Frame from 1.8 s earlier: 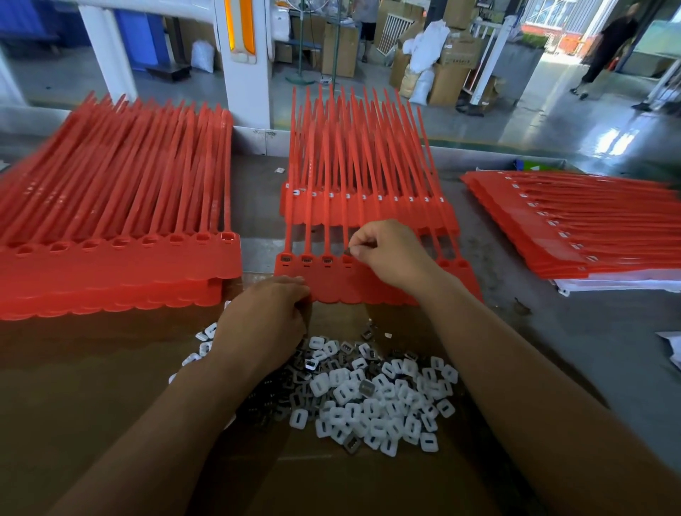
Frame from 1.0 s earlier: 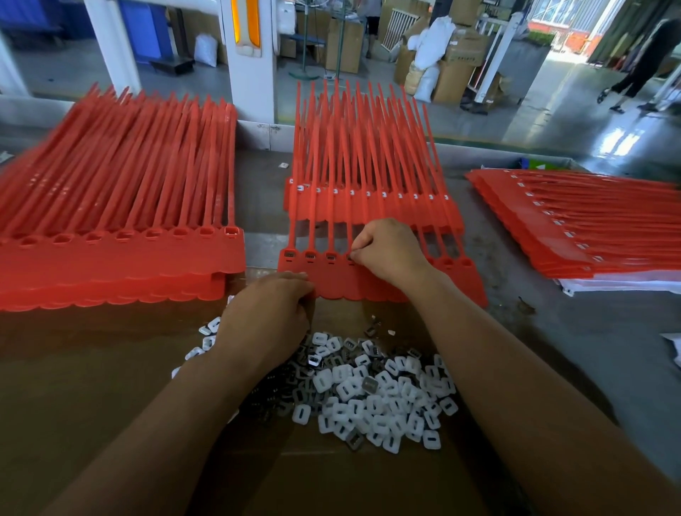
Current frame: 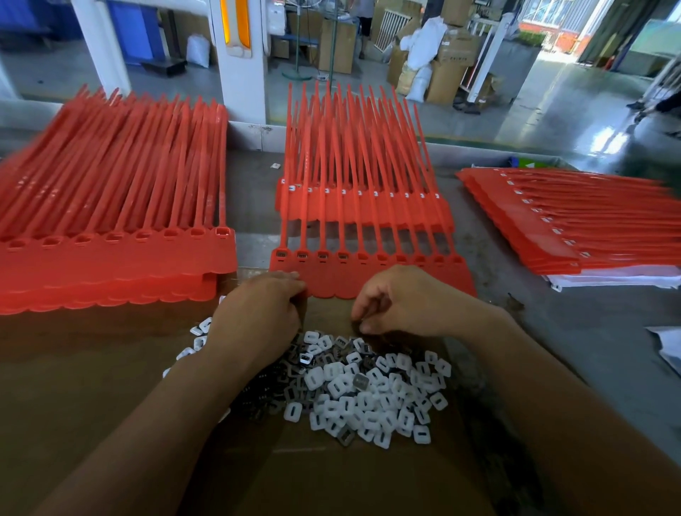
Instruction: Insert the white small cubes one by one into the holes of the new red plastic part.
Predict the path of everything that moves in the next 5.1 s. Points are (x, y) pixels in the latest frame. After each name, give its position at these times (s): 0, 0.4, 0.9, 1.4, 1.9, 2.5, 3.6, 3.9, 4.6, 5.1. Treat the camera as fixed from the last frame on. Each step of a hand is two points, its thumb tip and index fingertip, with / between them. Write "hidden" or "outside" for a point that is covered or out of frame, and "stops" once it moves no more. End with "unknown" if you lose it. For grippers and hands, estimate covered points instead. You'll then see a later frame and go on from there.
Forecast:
small metal clip: (356, 322) (374, 282) (381, 254) (361, 251) stops
right hand: (354, 330)/(350, 326) (366, 279)/(368, 284) (377, 258)/(374, 249) (363, 248)/(357, 253) (357, 253)/(356, 252) (359, 262)/(360, 255) (364, 320)/(365, 321) (375, 263)/(373, 268) (381, 253)/(373, 256) (389, 245)/(381, 243)

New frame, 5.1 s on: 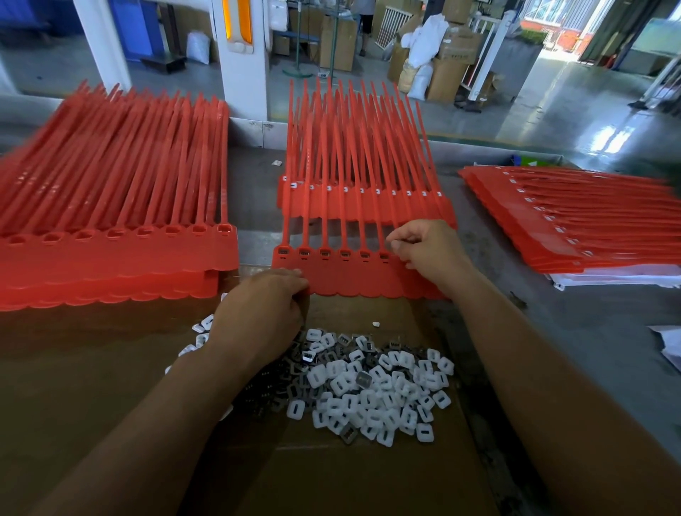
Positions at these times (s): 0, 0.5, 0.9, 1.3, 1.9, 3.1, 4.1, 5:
small metal clip: hidden hidden (386, 344) (401, 316) (409, 254) (400, 254) stops
small metal clip: hidden hidden hidden hidden hidden hidden (397, 335) (404, 309)
right hand: (392, 242)/(383, 240) (395, 302)/(400, 297) (384, 347)/(384, 340) (395, 318)/(396, 313) (406, 257)/(407, 252) (398, 251)/(393, 249) (388, 341)/(394, 335) (398, 316)/(408, 309)

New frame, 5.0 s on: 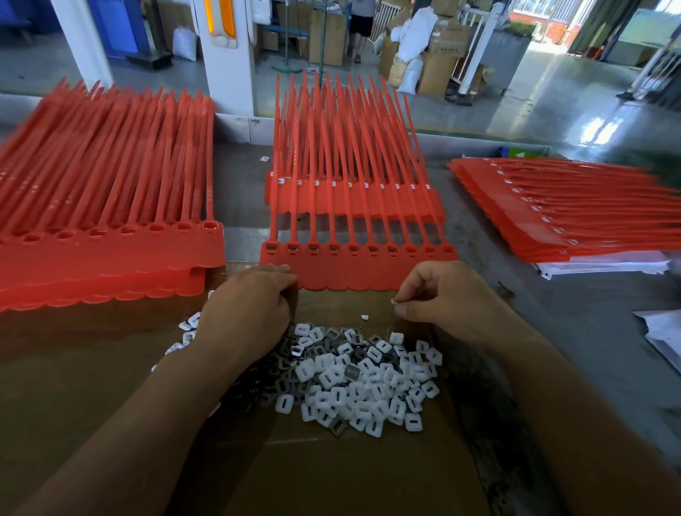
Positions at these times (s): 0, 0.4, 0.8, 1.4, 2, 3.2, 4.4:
small metal clip: (394, 302) (391, 303) (395, 301) (410, 268) (409, 255) (414, 240) (408, 248)
right hand: (388, 309)/(398, 302) (384, 306)/(392, 305) (390, 308)/(388, 298) (408, 270)/(406, 266) (403, 253)/(406, 249) (415, 239)/(410, 233) (406, 244)/(403, 239)

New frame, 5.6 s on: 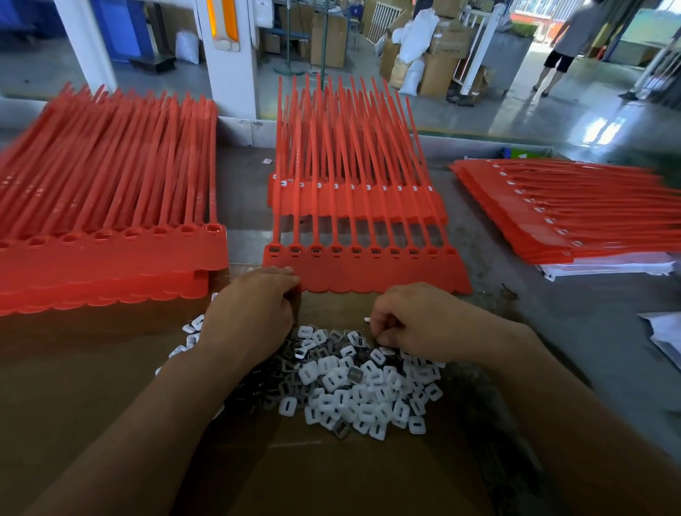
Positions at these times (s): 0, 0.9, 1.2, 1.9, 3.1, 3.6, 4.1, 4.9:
small metal clip: hidden (392, 295) (392, 293) (427, 254) stops
right hand: (373, 330)/(366, 336) (392, 297)/(395, 294) (395, 292)/(393, 290) (425, 255)/(424, 251) (431, 244)/(430, 241) (441, 236)/(437, 234) (382, 315)/(379, 313) (357, 345)/(362, 344)

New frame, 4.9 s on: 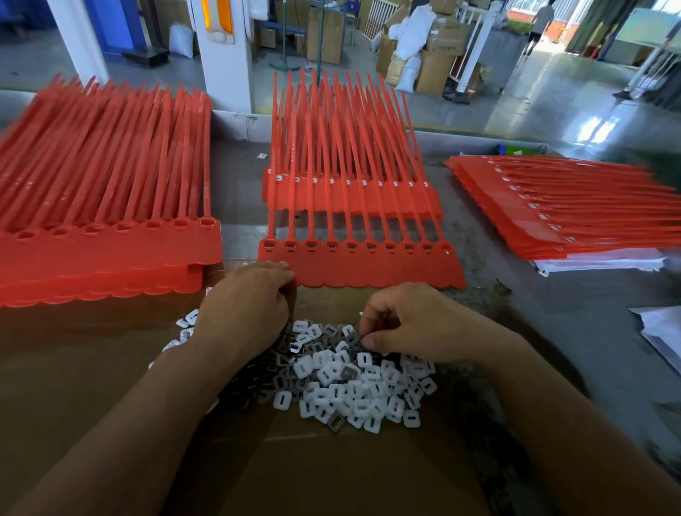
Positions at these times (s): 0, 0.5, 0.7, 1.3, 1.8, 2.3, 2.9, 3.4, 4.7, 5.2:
small metal clip: hidden hidden hidden hidden hidden (371, 319) (366, 315) (362, 306) (445, 246) (442, 245)
right hand: (352, 340)/(357, 338) (366, 317)/(358, 318) (362, 320)/(365, 323) (367, 318)/(356, 322) (360, 339)/(356, 334) (355, 340)/(356, 316) (363, 318)/(364, 312) (362, 305)/(354, 305) (448, 244)/(440, 246) (444, 247)/(440, 241)

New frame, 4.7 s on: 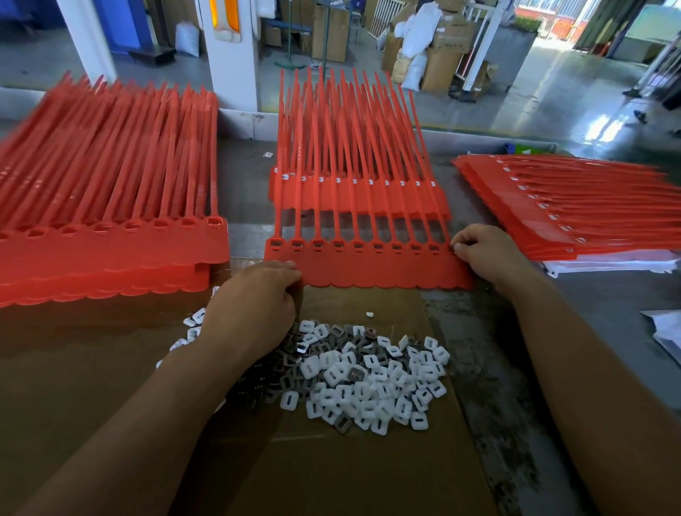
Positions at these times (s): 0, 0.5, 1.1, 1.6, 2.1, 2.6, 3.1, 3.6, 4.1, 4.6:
small white plastic cube: hidden hidden hidden hidden hidden hidden (361, 296) (285, 240) (277, 242) (277, 242)
left hand: (279, 281)/(303, 260) (279, 279)/(303, 258) (283, 280)/(303, 258) (282, 280)/(304, 257) (281, 280)/(303, 256) (282, 279)/(304, 257) (284, 280)/(304, 263) (288, 283)/(305, 273) stops
right hand: (455, 245)/(447, 247) (451, 248)/(447, 241) (410, 249)/(407, 248) (369, 341)/(364, 333) (369, 341)/(370, 323) (374, 330)/(361, 337) (349, 294)/(341, 299) (284, 234)/(277, 234) (278, 235)/(271, 237) (278, 233)/(276, 230)

